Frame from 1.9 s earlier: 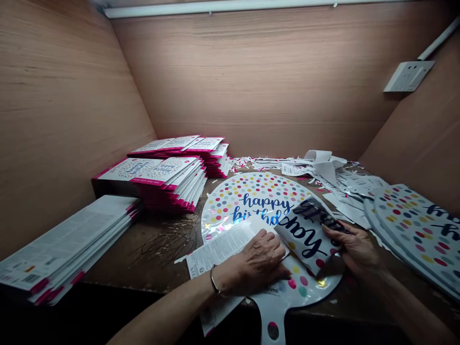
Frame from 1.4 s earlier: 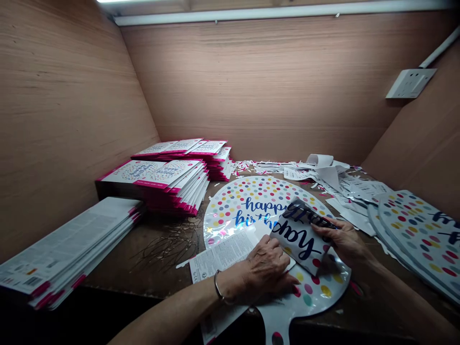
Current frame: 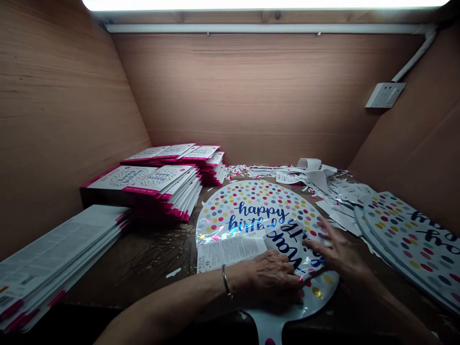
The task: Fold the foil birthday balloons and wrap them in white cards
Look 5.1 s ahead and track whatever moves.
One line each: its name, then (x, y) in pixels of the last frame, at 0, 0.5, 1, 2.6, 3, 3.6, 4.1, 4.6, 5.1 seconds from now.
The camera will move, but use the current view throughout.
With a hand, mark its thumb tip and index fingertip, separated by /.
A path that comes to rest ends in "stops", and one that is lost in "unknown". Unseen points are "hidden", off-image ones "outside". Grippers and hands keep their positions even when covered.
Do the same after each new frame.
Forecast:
white card sleeve with pink trim: (231, 259) (230, 258) (230, 265) (245, 264) (253, 270) (257, 268) (256, 262) (258, 265) (263, 264)
polka-dot foil birthday balloon: (291, 245) (282, 247) (273, 259) hidden hidden hidden hidden hidden hidden
left hand: (304, 301)/(290, 285) (298, 307)/(291, 294) (249, 272)/(252, 261) (234, 262)/(235, 238) (243, 263)/(243, 239) (288, 300)/(281, 260) (285, 295)/(280, 261) (282, 299)/(280, 261) (275, 286)/(270, 287)
right hand: (307, 240)/(308, 226) (283, 279)/(268, 256) (271, 272)/(259, 259) unknown

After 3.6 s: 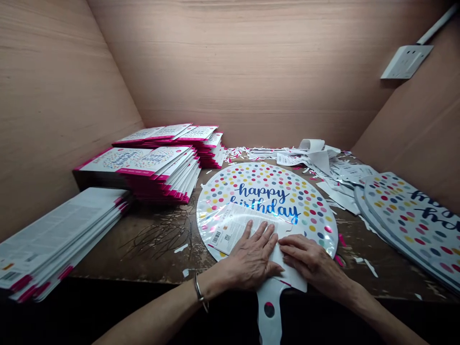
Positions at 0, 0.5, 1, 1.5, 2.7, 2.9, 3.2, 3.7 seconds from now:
white card sleeve with pink trim: (255, 244) (255, 239) (256, 242) (262, 240) (255, 233) (255, 246) (255, 229) (247, 266)
left hand: (284, 271)/(279, 237) (282, 267)/(278, 238) (279, 271)/(278, 238) (273, 259)/(268, 261) (257, 294)/(257, 264) (245, 299)/(260, 282) (263, 253)/(269, 260) (267, 202)/(255, 216)
right hand: (286, 255)/(276, 252) (284, 260)/(281, 266) (312, 235)/(309, 242) (338, 323)/(322, 299) (281, 270)/(273, 260) (287, 297)/(271, 280) (303, 261)/(284, 239) (280, 213)/(270, 220)

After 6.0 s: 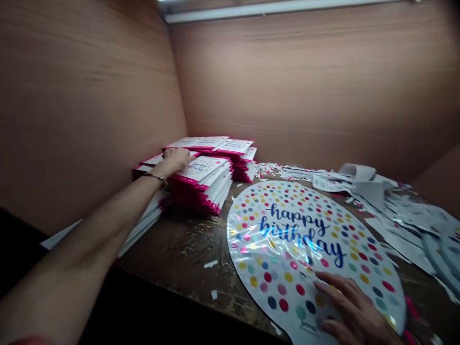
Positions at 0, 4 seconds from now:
polka-dot foil birthday balloon: (302, 241) (299, 257)
left hand: (205, 154)/(199, 161) (324, 297)/(323, 287)
right hand: (328, 319)/(315, 287) (256, 229)/(254, 229)

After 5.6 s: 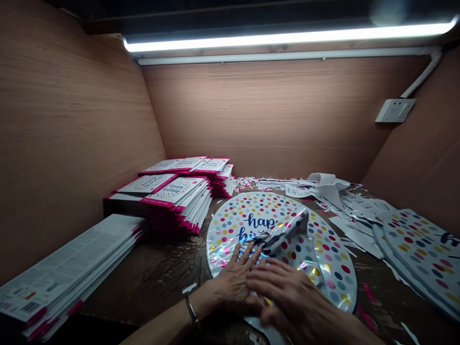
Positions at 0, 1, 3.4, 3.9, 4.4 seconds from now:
polka-dot foil birthday balloon: (282, 247) (276, 244) hidden (323, 239) (335, 257)
white card sleeve with pink trim: (75, 261) (75, 261) (65, 272) (202, 277) (259, 268)
left hand: (268, 310)/(271, 263) (251, 245)/(254, 257) (64, 317)/(66, 297) outside/(190, 331) (315, 324)/(298, 296)
right hand: (262, 304)/(249, 286) (302, 222)/(295, 205) unknown

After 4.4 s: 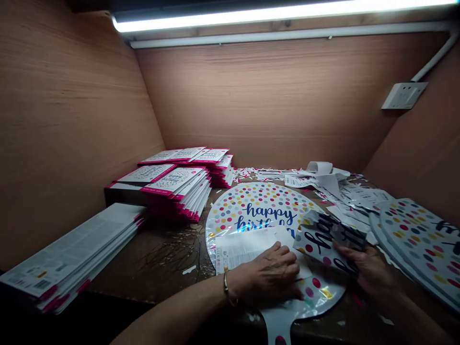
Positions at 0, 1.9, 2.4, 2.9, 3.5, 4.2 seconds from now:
polka-dot foil birthday balloon: (327, 241) (285, 264) hidden hidden hidden hidden
left hand: (304, 300)/(290, 276) (239, 253)/(237, 232) (238, 259)/(239, 232) (239, 253)/(239, 231) (285, 281)/(278, 249) (275, 276)/(276, 250)
right hand: (332, 245)/(335, 238) (280, 265)/(264, 252) (262, 272)/(249, 263) (257, 266)/(246, 253) (290, 267)/(282, 269) (290, 275)/(272, 276)

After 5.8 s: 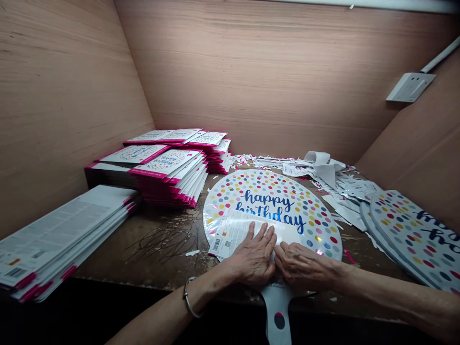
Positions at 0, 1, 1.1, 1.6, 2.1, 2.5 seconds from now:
white card sleeve with pink trim: (253, 241) (265, 242) (266, 241) (259, 245) (252, 236) (255, 261)
left hand: (277, 264)/(277, 237) (278, 276)/(276, 262) (277, 307)/(276, 269) (249, 300)/(257, 296) (244, 262)/(248, 256) (252, 317)/(264, 300)

